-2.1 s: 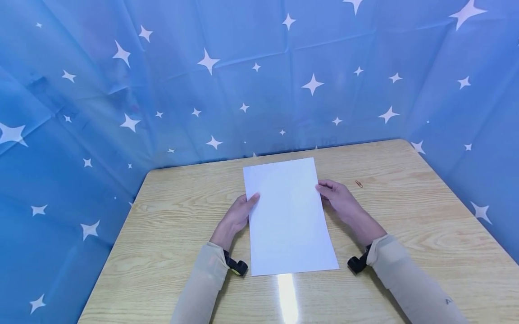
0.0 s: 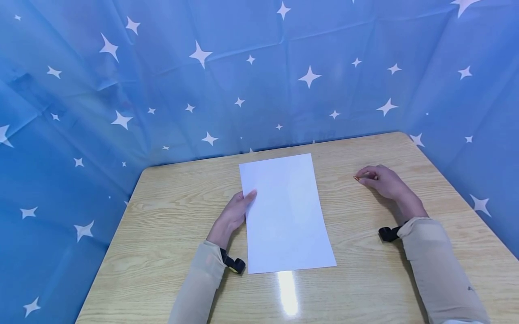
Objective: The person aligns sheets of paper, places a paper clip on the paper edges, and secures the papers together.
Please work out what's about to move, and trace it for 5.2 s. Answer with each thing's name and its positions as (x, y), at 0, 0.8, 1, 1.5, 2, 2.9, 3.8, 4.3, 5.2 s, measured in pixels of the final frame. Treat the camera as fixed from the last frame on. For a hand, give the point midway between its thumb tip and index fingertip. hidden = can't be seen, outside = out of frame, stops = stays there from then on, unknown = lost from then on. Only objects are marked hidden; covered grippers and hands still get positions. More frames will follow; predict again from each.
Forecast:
small red paper clip: (356, 178) (359, 179) (360, 178) (360, 178) (359, 179) (352, 180) (319, 163) (292, 168) (267, 176)
right hand: (365, 177) (366, 177) (367, 177) (367, 176) (368, 174) (363, 172) (328, 157) (301, 162) (275, 170)

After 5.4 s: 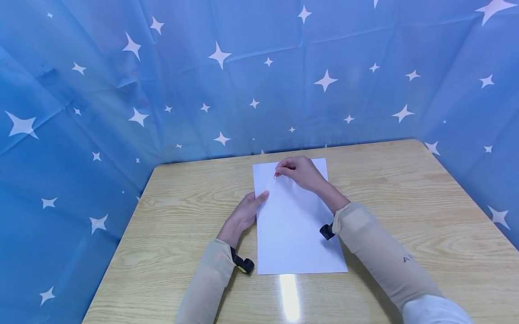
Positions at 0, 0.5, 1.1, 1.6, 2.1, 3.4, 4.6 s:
small red paper clip: (275, 176) (267, 169) (261, 162) stops
right hand: (283, 170) (275, 165) (269, 157) (266, 156) (265, 160) stops

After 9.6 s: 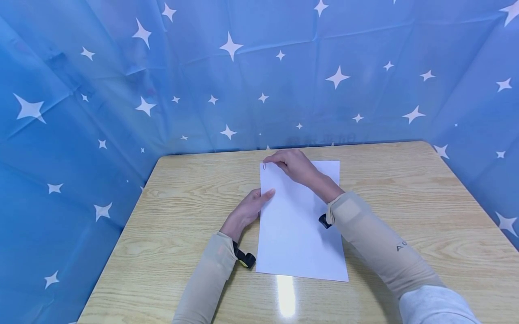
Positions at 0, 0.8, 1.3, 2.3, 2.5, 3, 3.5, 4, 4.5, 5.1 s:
left hand: (283, 192) (283, 192) (283, 191) (281, 189) (281, 190) (281, 189) (280, 189) (275, 188) (273, 190) (269, 189)
right hand: (275, 163) (275, 162) (287, 158) (333, 166) (331, 173) (327, 182) (327, 182) (328, 181) (335, 184) (336, 183)

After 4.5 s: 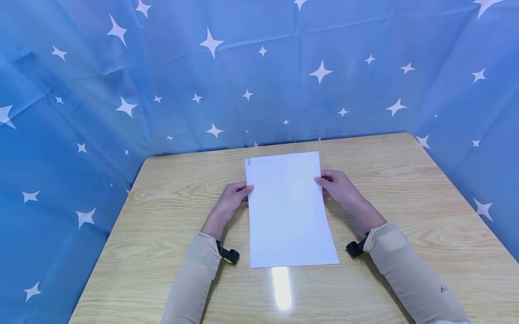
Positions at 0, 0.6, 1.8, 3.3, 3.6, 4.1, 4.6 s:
small red paper clip: (249, 161) (251, 164) (252, 172) stops

